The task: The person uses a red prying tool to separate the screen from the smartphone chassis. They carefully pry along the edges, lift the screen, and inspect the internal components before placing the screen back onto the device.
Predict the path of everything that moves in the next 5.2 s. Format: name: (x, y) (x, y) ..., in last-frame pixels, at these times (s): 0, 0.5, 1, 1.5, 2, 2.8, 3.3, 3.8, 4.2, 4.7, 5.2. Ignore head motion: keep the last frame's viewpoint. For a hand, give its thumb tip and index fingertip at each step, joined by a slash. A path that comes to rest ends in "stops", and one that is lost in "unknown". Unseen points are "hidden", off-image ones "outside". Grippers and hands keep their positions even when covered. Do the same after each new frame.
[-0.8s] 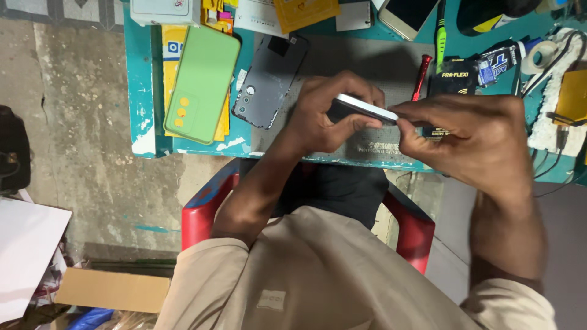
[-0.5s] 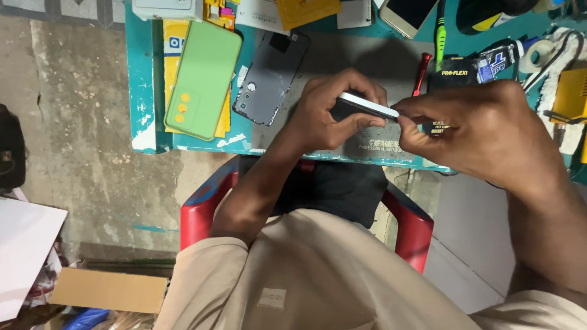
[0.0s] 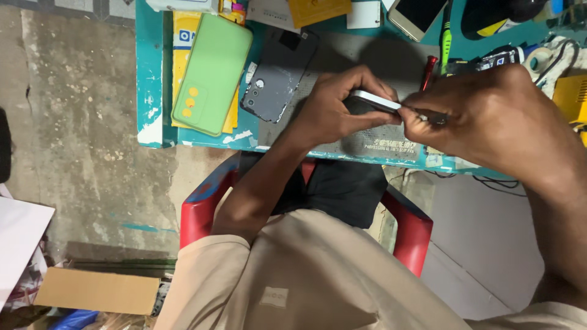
smartphone with back cover removed: (374, 102) (368, 98) (362, 102) (356, 98) (390, 102) (371, 99) (370, 102) (369, 104) (368, 110) (364, 112) (389, 112)
left hand: (392, 123)/(384, 98) (391, 120)/(383, 94) (395, 117)/(384, 90) (395, 119)/(390, 88) (402, 114)/(386, 89) (347, 138)/(399, 72) (344, 132)/(393, 73) (349, 137)/(392, 70) (352, 149)/(392, 80) (353, 154)/(386, 80) (371, 157)/(402, 70)
right hand: (418, 117)/(416, 107) (392, 108)/(404, 98) (388, 106)/(382, 97) (368, 101)/(382, 93) (381, 116)/(421, 93) (342, 122)/(413, 74) (345, 123)/(397, 76) (347, 128)/(393, 85) (348, 134)/(398, 94) (352, 139)/(393, 99) (390, 138)/(443, 96)

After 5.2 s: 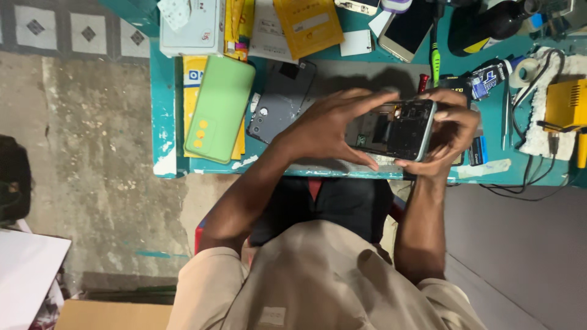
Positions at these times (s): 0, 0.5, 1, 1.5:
smartphone with back cover removed: (387, 129) (389, 134) (400, 138) (399, 141)
left hand: (375, 173)/(395, 91) (377, 168)/(392, 97) (384, 176)/(397, 96) (362, 118)/(367, 111)
right hand: (391, 154)/(438, 112) (398, 161)/(442, 116) (419, 166)/(460, 117) (423, 170)/(466, 123)

